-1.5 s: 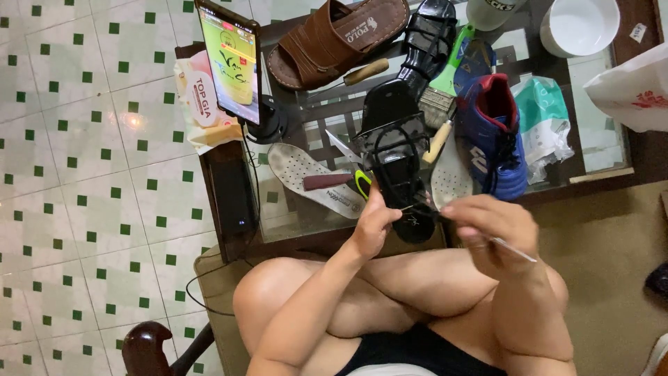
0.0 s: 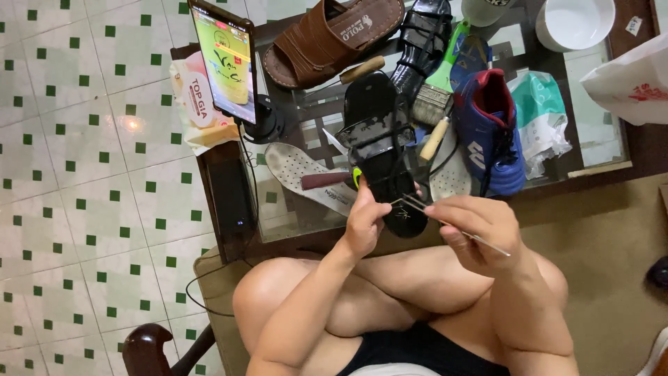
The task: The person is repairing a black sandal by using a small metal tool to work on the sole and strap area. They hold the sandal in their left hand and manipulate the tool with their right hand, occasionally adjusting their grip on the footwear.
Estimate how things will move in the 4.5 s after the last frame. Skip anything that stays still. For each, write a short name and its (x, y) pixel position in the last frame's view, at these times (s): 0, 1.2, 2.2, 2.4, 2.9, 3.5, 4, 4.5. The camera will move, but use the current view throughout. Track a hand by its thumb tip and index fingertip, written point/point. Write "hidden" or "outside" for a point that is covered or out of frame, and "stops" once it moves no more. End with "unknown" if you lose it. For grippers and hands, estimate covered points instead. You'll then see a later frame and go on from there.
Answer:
black strappy sandal: (383, 153) (416, 166) (377, 152) (369, 147) (372, 147) (377, 153) stops
metal tweezers: (456, 226) (597, 211) (456, 219) (453, 219) (449, 221) (452, 221) (435, 232) (439, 230)
left hand: (397, 214)/(388, 161) (409, 222)/(414, 180) (382, 211)/(382, 168) (387, 208)/(375, 162) (388, 208)/(372, 162) (387, 210)/(382, 169) stops
right hand: (447, 227)/(426, 210) (619, 249)/(608, 216) (450, 212)/(424, 204) (453, 217)/(424, 206) (446, 217)/(421, 209) (453, 224)/(423, 209) (432, 238)/(410, 222) (439, 235)/(412, 218)

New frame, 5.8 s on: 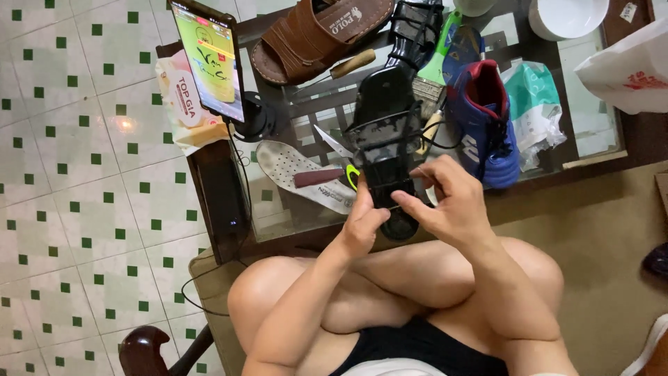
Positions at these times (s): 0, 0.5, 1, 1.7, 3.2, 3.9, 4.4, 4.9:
black strappy sandal: (387, 151) (391, 155) (392, 154) (341, 142) (369, 147) (383, 144) stops
metal tweezers: (433, 192) (441, 179) (427, 191) (422, 274) (412, 219) (423, 210) (423, 211) (483, 206)
left hand: (385, 212)/(382, 167) (391, 215)/(384, 162) (390, 210)/(391, 172) (368, 196)/(353, 155) (393, 221)/(374, 169) (393, 208)/(379, 181) (395, 194)/(378, 181) (391, 207)/(386, 160)
right hand: (395, 193)/(412, 172) (410, 184)/(412, 185) (394, 188)/(410, 193) (423, 285)/(422, 276) (396, 195)/(393, 197) (405, 191)/(403, 202) (404, 192)/(401, 201) (462, 193)/(438, 191)

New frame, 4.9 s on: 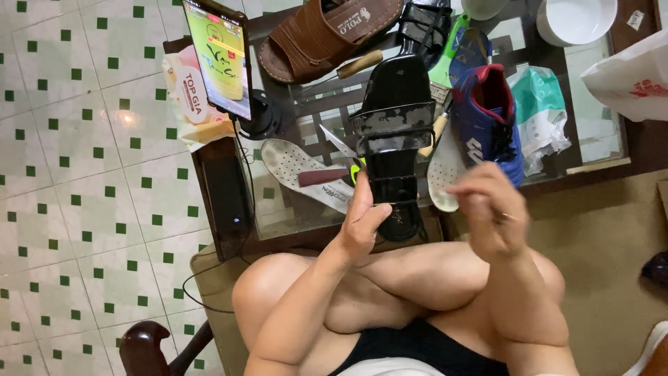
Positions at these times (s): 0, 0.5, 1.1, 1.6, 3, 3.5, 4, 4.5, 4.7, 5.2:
metal tweezers: (493, 210) (489, 232) (485, 214) (467, 211) (467, 211) (468, 217) (496, 221) (465, 215) (466, 215) (470, 205)
left hand: (399, 209)/(395, 161) (401, 210)/(401, 162) (389, 202)/(388, 163) (389, 203)/(385, 157) (393, 204)/(389, 156) (396, 210)/(389, 156) (399, 211)/(401, 165) (389, 204)/(386, 157) (383, 205)/(385, 160) (381, 205)/(383, 158)
right hand: (472, 196)/(446, 194) (526, 263)/(470, 239) (460, 216)/(445, 202) (452, 212)/(433, 200) (458, 206)/(429, 200) (453, 211)/(433, 204) (484, 222)/(456, 204) (460, 215)/(430, 203) (463, 214)/(431, 202) (477, 201)/(438, 197)

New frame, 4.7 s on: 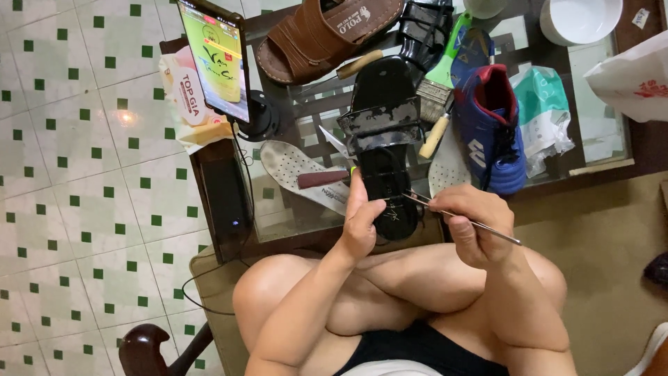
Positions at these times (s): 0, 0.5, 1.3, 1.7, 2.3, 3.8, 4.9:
black strappy sandal: (385, 144) (385, 144) (444, 175) (399, 156) (386, 149) (387, 151) (366, 144)
metal tweezers: (462, 217) (467, 207) (500, 204) (505, 212) (463, 211) (489, 210) (449, 209)
left hand: (380, 206)/(382, 161) (378, 206)/(380, 159) (416, 232)/(423, 184) (393, 208)/(394, 165) (387, 200)/(368, 153) (380, 209)/(385, 166) (375, 193)/(365, 155)
right hand: (459, 216)/(428, 204) (474, 203)/(435, 198) (506, 217)/(475, 188) (499, 207)/(468, 195) (467, 202)/(431, 195) (484, 206)/(464, 196) (447, 210)/(422, 197)

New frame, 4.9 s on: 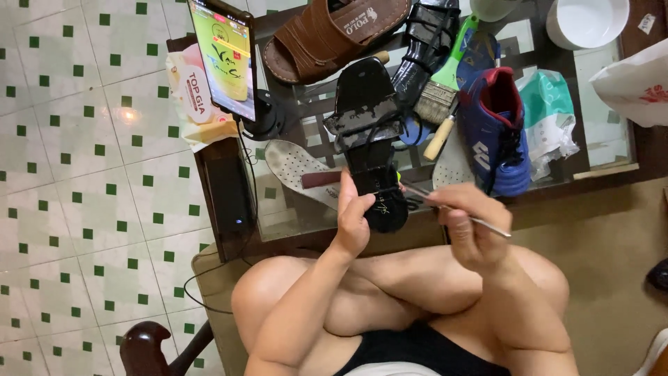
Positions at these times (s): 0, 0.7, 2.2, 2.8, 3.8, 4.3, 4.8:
black strappy sandal: (371, 143) (373, 144) (398, 159) (403, 152) (377, 136) (367, 136) (370, 134)
metal tweezers: (455, 210) (446, 209) hidden (446, 180) (431, 241) (409, 253) (420, 220)
left hand: (379, 193)/(369, 154) (373, 202)/(375, 160) (366, 205)/(383, 174) (384, 209)/(392, 168) (392, 191)/(364, 151) (393, 203)/(377, 159) (388, 201)/(375, 166)
right hand: (453, 211)/(428, 197) (448, 207)/(420, 199) outside/(650, 173) (428, 182)/(430, 163) (426, 212)/(415, 221) (415, 231)/(402, 227) (411, 229)/(418, 226)

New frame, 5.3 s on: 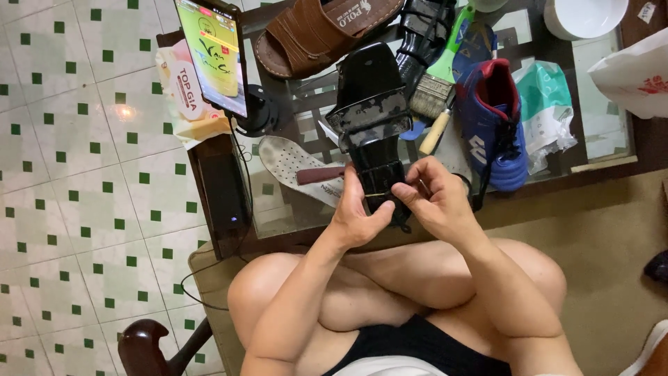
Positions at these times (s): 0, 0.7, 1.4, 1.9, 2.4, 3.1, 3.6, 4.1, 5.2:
black strappy sandal: (376, 134) (379, 138) (394, 147) stops
metal tweezers: (425, 189) (432, 188) (434, 191) (430, 204) (426, 203) (435, 194) (419, 200) (430, 210) (441, 208)
left hand: (395, 206)/(380, 167) (392, 208)/(380, 167) (400, 222)/(387, 175) (400, 222)/(387, 179) (401, 221)/(391, 175) (400, 217)/(390, 172) (400, 220)/(389, 174) (402, 221)/(388, 181) (401, 222)/(385, 179)
right hand: (397, 185)/(408, 181) (410, 179)/(408, 175) (406, 179)/(412, 189) (409, 181)/(404, 186) (407, 182)/(404, 175) (428, 171)/(422, 170) (409, 179)/(407, 175) (403, 182)/(397, 185) (409, 178)/(404, 181)

